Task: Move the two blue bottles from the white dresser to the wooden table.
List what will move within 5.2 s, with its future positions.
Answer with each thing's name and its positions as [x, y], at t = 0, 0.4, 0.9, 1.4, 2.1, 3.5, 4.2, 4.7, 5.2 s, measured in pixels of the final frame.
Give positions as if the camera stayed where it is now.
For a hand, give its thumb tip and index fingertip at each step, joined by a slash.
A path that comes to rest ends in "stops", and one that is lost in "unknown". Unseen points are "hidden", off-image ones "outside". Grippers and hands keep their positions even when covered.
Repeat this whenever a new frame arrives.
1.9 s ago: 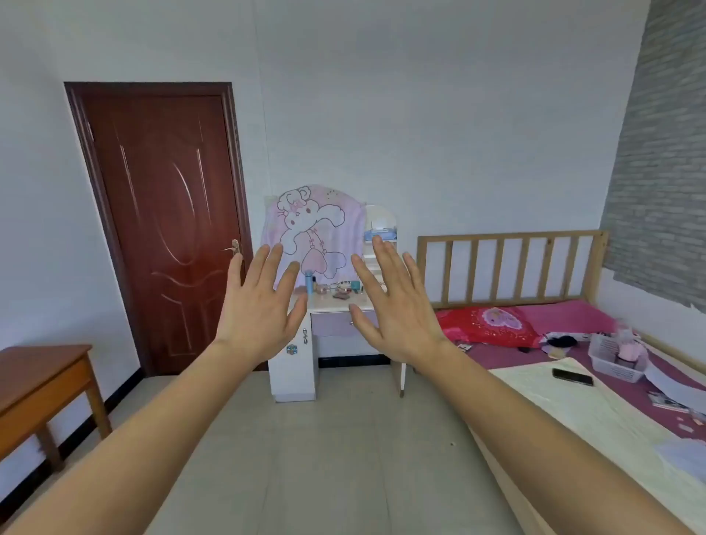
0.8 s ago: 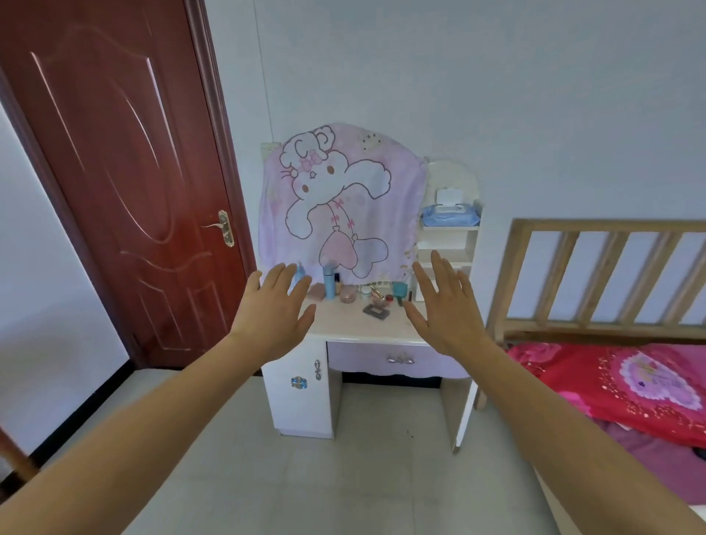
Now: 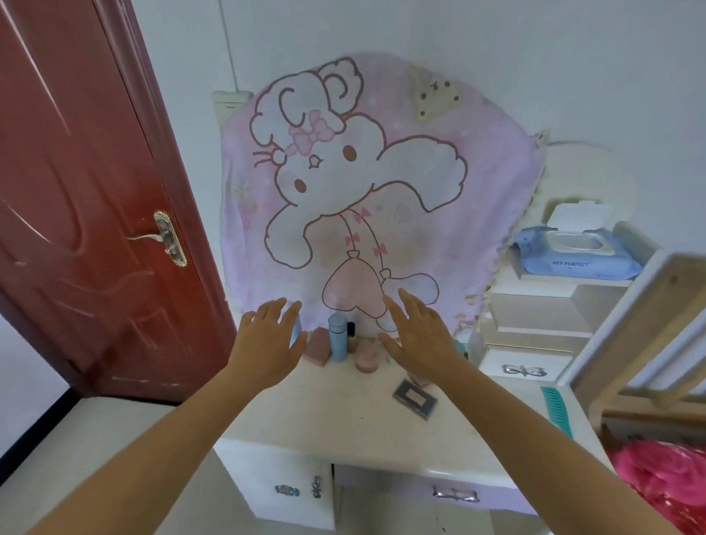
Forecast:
blue pump bottle: [295, 330] [295, 330] [290, 316] [282, 336] [219, 376] hidden hidden outside outside
blue bottle with flat cap: [338, 338] [338, 338] [340, 335] [334, 344] [300, 356] outside outside outside outside
left hand: [302, 336]/[292, 314] [291, 322]/[282, 302] [295, 321]/[290, 310] [285, 341]/[281, 329] [228, 378]/[208, 362] unknown
right hand: [381, 330]/[389, 292] [342, 315]/[346, 292] [326, 332]/[329, 317] [321, 338]/[326, 323] [287, 356]/[294, 332] outside outside outside outside

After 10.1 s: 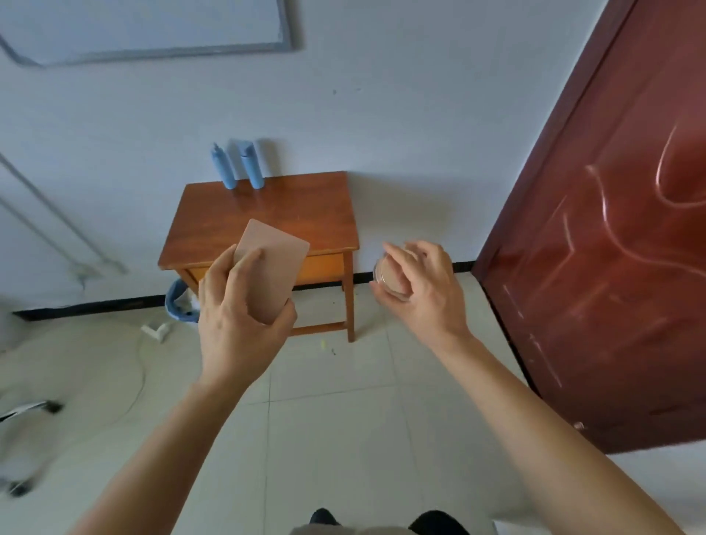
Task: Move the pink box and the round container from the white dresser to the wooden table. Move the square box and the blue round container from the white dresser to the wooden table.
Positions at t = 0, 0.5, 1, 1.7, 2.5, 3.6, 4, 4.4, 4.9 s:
flat pink box: [270, 268] [236, 193] [220, 176] [203, 190] [213, 188] stops
round pink powder container: [394, 275] [311, 194] [273, 175] [265, 188] [272, 186] stops
left hand: [289, 305]/[256, 251] [250, 211]/[226, 178] [232, 183]/[211, 164] [212, 190]/[199, 187] [205, 153]/[198, 149] [550, 164]/[581, 144] [674, 453]/outside outside outside
right hand: [376, 281]/[388, 246] [299, 199]/[303, 175] [264, 179]/[264, 162] [252, 188]/[266, 171] [259, 151]/[271, 143] [598, 282]/[690, 299] outside unknown

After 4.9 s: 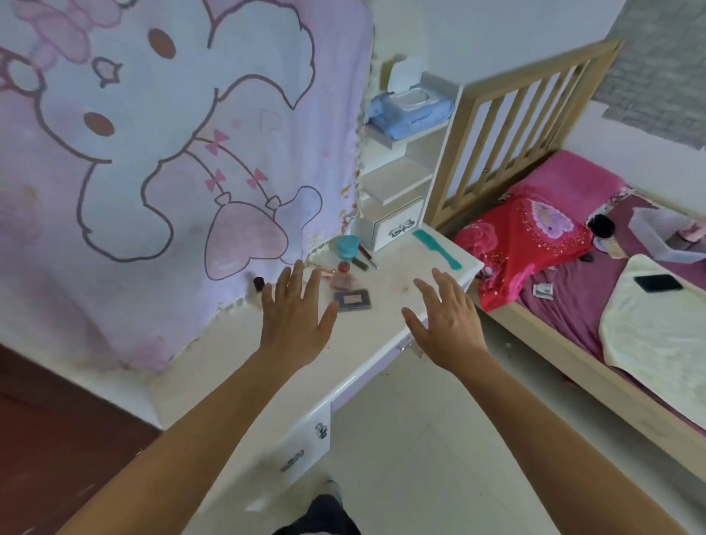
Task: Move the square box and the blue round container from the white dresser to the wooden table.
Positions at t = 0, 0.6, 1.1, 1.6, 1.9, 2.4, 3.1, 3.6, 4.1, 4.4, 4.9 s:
dark rectangular makeup case: [352, 300] [352, 300] [352, 300] [352, 296] [337, 287] [266, 239] outside hidden hidden hidden hidden
teal round container: [347, 246] [347, 246] [347, 246] [345, 247] [345, 239] [304, 195] [99, 505] hidden hidden hidden hidden
left hand: [331, 300]/[314, 272] [334, 268]/[320, 251] [355, 280]/[333, 274] [370, 297]/[341, 287] [356, 292]/[328, 278] [298, 242]/[250, 227] outside unknown
right hand: [407, 307]/[420, 278] [381, 251]/[383, 234] [359, 245]/[352, 231] [348, 250]/[342, 237] [349, 244]/[342, 230] [311, 203]/[303, 185] [118, 533]/[56, 512] unknown

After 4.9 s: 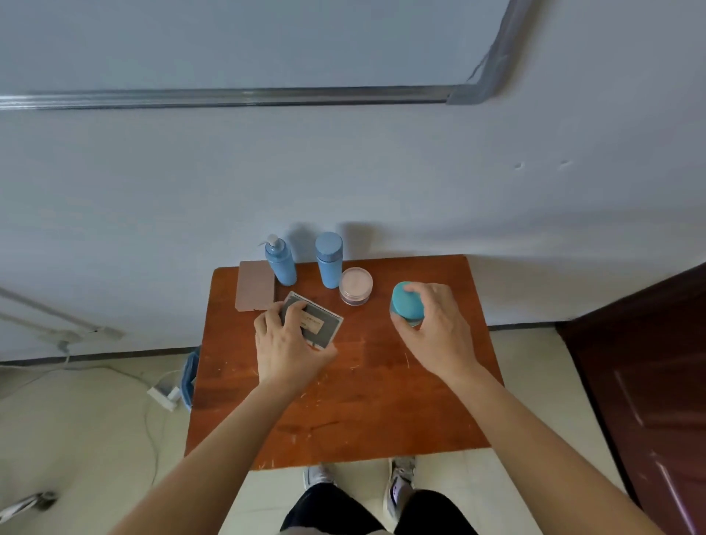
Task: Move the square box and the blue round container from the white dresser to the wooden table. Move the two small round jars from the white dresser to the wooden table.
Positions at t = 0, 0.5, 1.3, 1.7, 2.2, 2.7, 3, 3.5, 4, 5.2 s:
teal round container: [407, 301] [392, 286] [392, 280] stops
left hand: [333, 341]/[302, 301] [336, 327]/[309, 305] [337, 164]/[329, 137] outside unknown
right hand: [394, 316]/[409, 287] [385, 298]/[393, 274] [461, 194]/[481, 162] outside unknown

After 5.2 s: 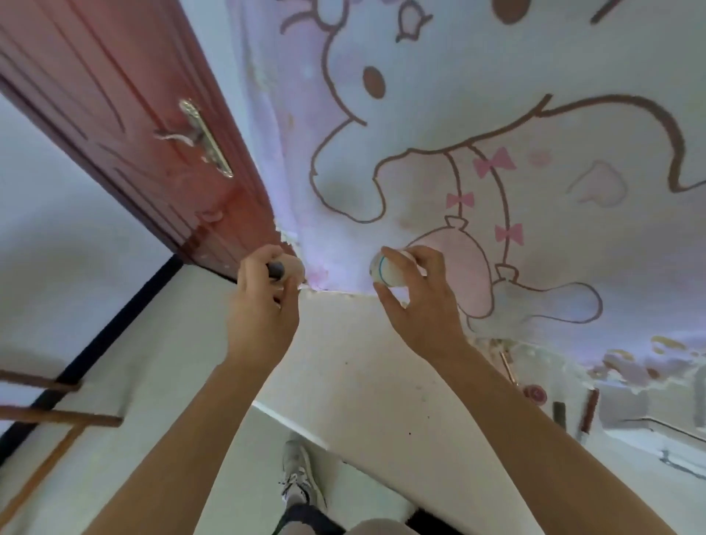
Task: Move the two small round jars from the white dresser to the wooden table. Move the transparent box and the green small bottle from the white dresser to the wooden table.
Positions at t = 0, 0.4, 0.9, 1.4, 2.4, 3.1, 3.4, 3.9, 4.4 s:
small beige bottle with black cap: [284, 269] outside outside outside outside outside outside outside hidden
small white round jar: [392, 268] [147, 283] outside outside outside outside outside outside hidden
left hand: [292, 277]/[281, 255] outside outside outside outside outside outside outside outside
right hand: [382, 283]/[389, 250] [138, 305]/[126, 258] outside outside outside outside outside outside outside

